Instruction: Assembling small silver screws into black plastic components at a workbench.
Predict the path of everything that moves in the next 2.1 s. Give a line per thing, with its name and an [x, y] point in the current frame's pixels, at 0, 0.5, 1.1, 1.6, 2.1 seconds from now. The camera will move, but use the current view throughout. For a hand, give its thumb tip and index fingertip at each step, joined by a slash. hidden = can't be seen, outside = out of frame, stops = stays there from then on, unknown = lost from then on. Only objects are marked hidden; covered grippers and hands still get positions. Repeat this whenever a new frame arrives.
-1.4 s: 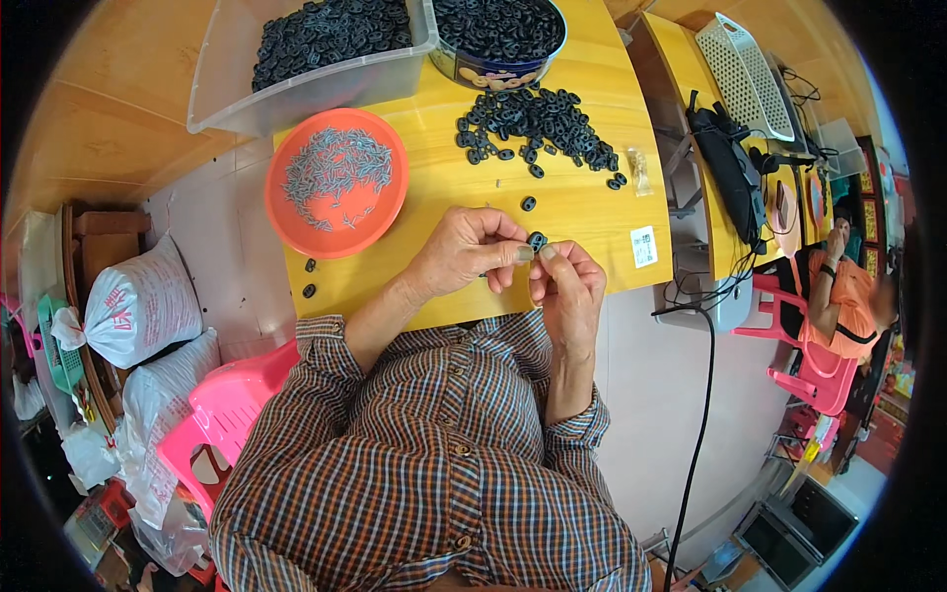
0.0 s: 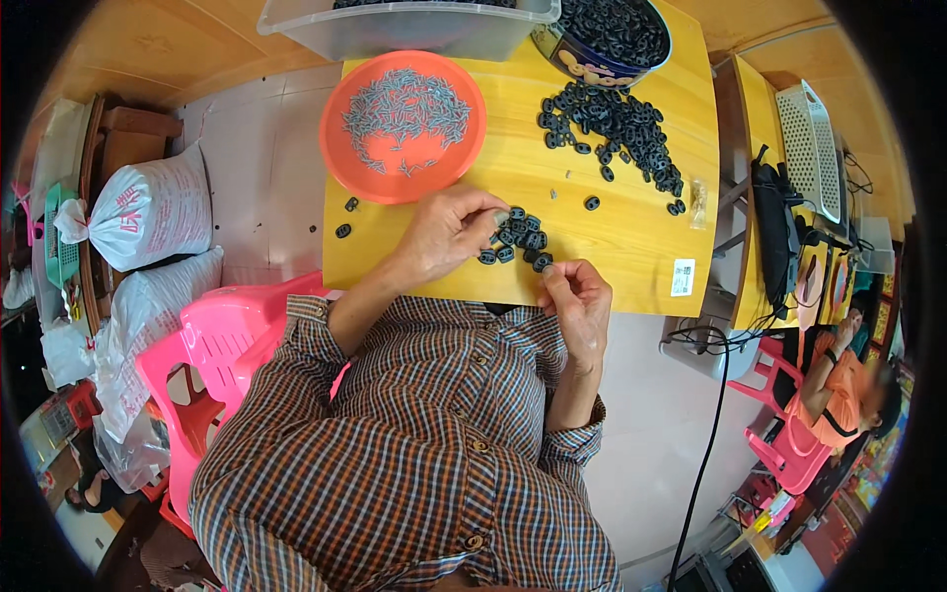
left hand: [496, 217]/[507, 215] [487, 222]/[496, 216] [477, 257]/[491, 205] [484, 267]/[505, 206] [484, 272]/[514, 205]
right hand: [552, 268]/[548, 276] [556, 263]/[554, 265] [545, 291]/[567, 252] [533, 289]/[563, 241] [531, 288]/[562, 233]

